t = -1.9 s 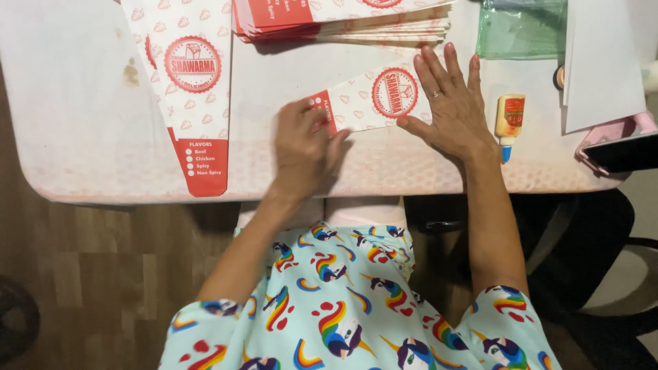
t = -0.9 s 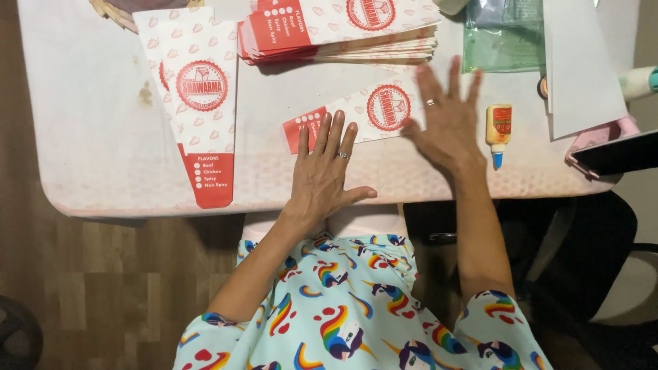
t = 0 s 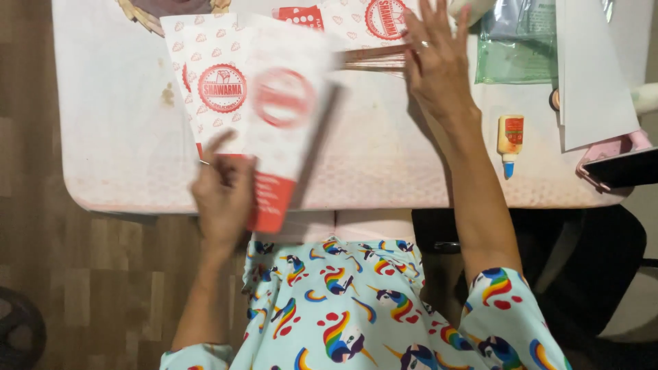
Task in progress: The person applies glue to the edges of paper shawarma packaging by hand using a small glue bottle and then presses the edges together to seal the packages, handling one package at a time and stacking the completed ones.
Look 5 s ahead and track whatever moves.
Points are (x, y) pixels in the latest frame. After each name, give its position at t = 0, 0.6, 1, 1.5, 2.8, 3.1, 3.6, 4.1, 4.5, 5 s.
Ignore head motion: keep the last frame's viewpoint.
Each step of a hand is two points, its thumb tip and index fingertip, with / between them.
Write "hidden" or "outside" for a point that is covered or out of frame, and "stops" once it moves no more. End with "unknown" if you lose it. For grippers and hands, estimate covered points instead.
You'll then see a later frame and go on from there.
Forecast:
small glue bottle with blue tip: (510, 140) (505, 128) (517, 137) (465, 142) (334, 148) (480, 133) (509, 144) stops
red and white shawarma paper sleeve: (278, 123) (210, 102) stops
red and white shawarma paper sleeve: (362, 23) (377, 121) (382, 120) (385, 123) (371, 115) (371, 126) stops
left hand: (253, 161)/(235, 136) (345, 154)/(342, 136) (342, 141)/(342, 141) (339, 125)/(340, 122) (330, 118)/(333, 123) (345, 155)/(341, 152) (348, 153)/(345, 155) (349, 160)/(350, 152) (348, 164)/(335, 160) (367, 164)/(320, 111)
right hand: (409, 49)/(407, 12) (492, 134)/(497, 113) (500, 142)/(519, 132) (454, 140)/(473, 133) (332, 154)/(339, 141) (479, 127)/(512, 117) (435, 140)/(432, 137) (411, 124)/(411, 113) (400, 139)/(411, 88) (399, 139)/(415, 83)

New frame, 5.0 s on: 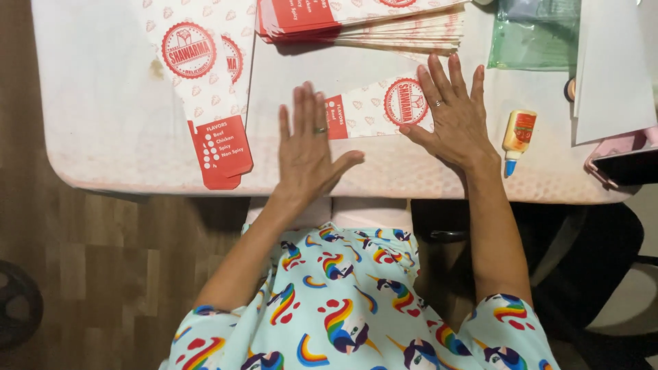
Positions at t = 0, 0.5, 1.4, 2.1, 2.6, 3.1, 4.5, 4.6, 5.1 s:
small glue bottle with blue tip: (518, 137) (518, 137) (518, 135) (461, 131) (522, 129) (513, 125) (382, 138) (363, 139) (515, 129)
red and white shawarma paper sleeve: (377, 108) (373, 127) (219, 89) stops
red and white shawarma paper sleeve: (362, 9) outside (393, 108) (396, 109) (398, 108) (396, 104) (393, 101) (391, 100) (391, 109)
left hand: (368, 152)/(320, 93) (378, 199)/(386, 130) (321, 125)/(320, 121) (347, 120)/(351, 113) (346, 105)/(347, 111) (342, 105)/(344, 112) (342, 97)/(341, 107) (342, 97)/(341, 106) (364, 145)/(369, 135)
right hand: (403, 127)/(423, 66) (397, 34)/outside (518, 133)/(550, 116) (456, 132)/(478, 124) (519, 127)/(543, 128) (515, 126)/(544, 126) (380, 141)/(396, 128) (362, 144)/(377, 129) (524, 118)/(546, 109)

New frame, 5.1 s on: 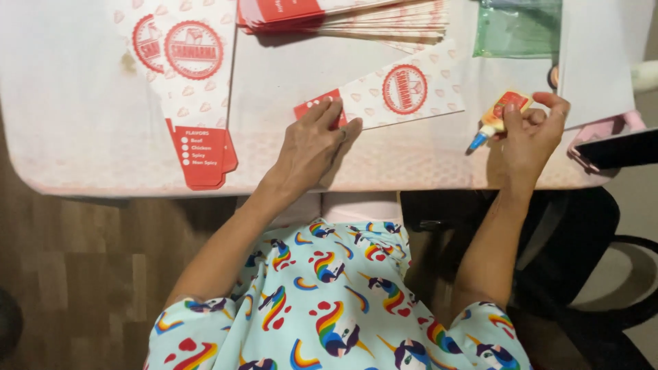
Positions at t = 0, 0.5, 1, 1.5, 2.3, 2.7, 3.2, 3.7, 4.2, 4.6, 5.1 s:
small glue bottle with blue tip: (502, 116) (514, 117) (514, 117) (514, 117) (514, 117) (514, 117) (514, 117) (514, 120) (470, 122) (463, 118) (494, 115)
red and white shawarma paper sleeve: (378, 99) (380, 98) (380, 98) (379, 98) (378, 100) (357, 165) (184, 65) stops
red and white shawarma paper sleeve: (350, 5) (350, 5) (350, 5) (350, 5) (350, 5) (350, 5) (364, 77) (371, 91) (369, 97) (377, 97) (376, 97)
left hand: (352, 136)/(357, 126) (352, 144)/(359, 130) (345, 148)/(360, 130) (386, 132)/(374, 99) (396, 194)/(384, 117) (322, 189)/(348, 169) (175, 90)/(163, 70) (340, 119)/(333, 101) (330, 128)/(328, 110) (326, 104)/(331, 97) (329, 95)/(332, 89)
right hand: (511, 104)/(532, 95) (421, 135)/(429, 108) (407, 101)/(406, 72) (400, 119)/(415, 58) (438, 98)/(455, 51) (430, 12)/outside (394, 102)/(389, 83) (504, 112)/(525, 103) (468, 125)/(491, 112) (455, 116)/(477, 107) (495, 112)/(514, 111)

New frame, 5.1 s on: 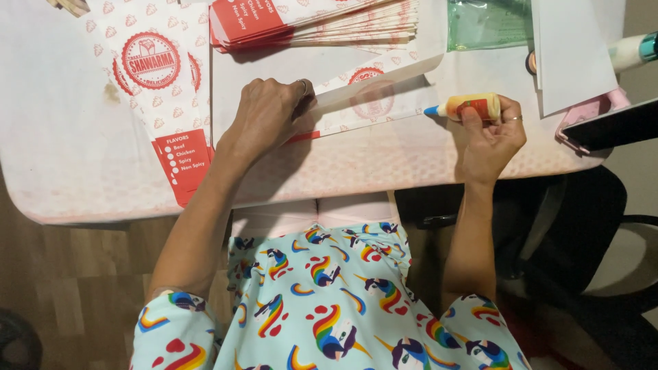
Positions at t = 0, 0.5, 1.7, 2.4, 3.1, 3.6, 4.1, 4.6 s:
small glue bottle with blue tip: (469, 107) (409, 116) (464, 106) (476, 110) stops
left hand: (303, 103)/(305, 96) (306, 95)/(300, 101) (307, 142)/(302, 148) (301, 140)/(304, 143) (302, 142)/(306, 141) (315, 144)/(315, 137) (328, 137)/(309, 142) (349, 132)/(298, 91)
right hand: (470, 103)/(489, 100) (410, 116)/(424, 109) (456, 102)/(455, 95) (401, 114)/(402, 117) (401, 113)/(402, 116) (386, 96)/(385, 85) (378, 117)/(373, 62) (379, 122)/(373, 63)

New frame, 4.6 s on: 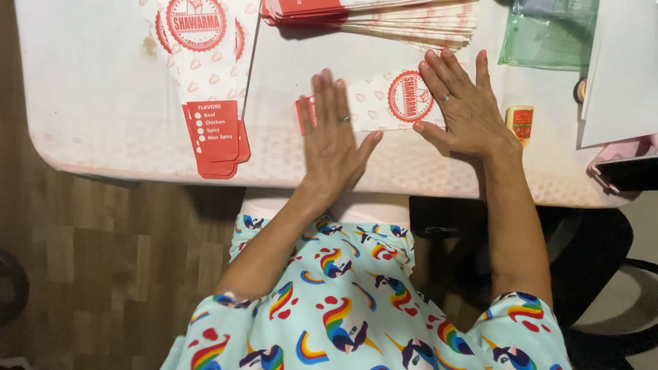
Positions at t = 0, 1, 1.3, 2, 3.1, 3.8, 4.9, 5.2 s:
small glue bottle with blue tip: (520, 125) (520, 125) (520, 125) (520, 125) (515, 133) (451, 131) (405, 128) (339, 123)
red and white shawarma paper sleeve: (380, 104) (368, 111) (368, 112) (358, 150) (203, 65) stops
red and white shawarma paper sleeve: (365, 3) (365, 3) (365, 3) (365, 3) (386, 101) (389, 105) (381, 97) (380, 94)
left hand: (383, 131)/(340, 80) (369, 138)/(354, 86) (377, 147)/(357, 87) (354, 185)/(373, 156) (346, 119)/(348, 109) (333, 97)/(336, 94) (334, 81)/(334, 85) (336, 82)/(335, 85)
right hand: (416, 126)/(422, 65) (382, 152)/(406, 78) (386, 148)/(427, 82) (465, 96)/(491, 56) (506, 140)/(541, 125) (436, 130)/(455, 126) (398, 129)/(416, 123) (334, 127)/(348, 114)

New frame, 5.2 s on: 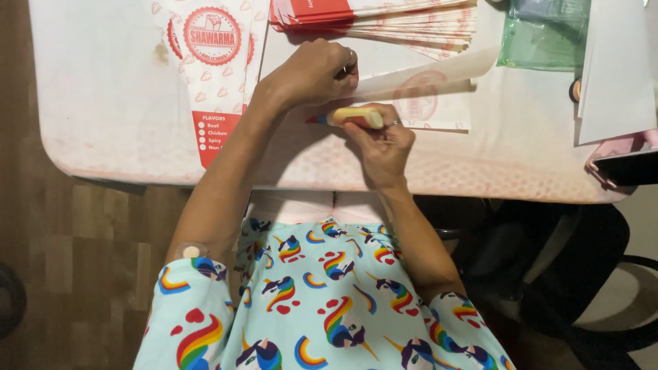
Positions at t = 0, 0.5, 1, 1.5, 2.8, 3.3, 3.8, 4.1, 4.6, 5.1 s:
small glue bottle with blue tip: (353, 118) (518, 128) stops
red and white shawarma paper sleeve: (391, 90) (389, 98) (392, 98) (392, 98) (389, 98) (387, 101) (385, 98) (385, 98) (387, 98) (380, 125)
left hand: (346, 81)/(345, 83) (356, 124)/(351, 123) (360, 118)/(355, 127) (354, 128)/(355, 129) (378, 116)/(363, 123) (384, 138)/(336, 84) (365, 106)/(360, 64) (368, 122)/(350, 69) (355, 137)/(326, 77) (374, 179)/(400, 140)
right hand: (346, 123)/(360, 111) (525, 116)/(545, 107) (446, 125)/(445, 125) (444, 124)/(446, 127) (410, 126)/(421, 68) (409, 127)/(429, 63) (367, 143)/(373, 76) (439, 115)/(468, 56) (430, 172)/(464, 115) (460, 72)/(478, 32)

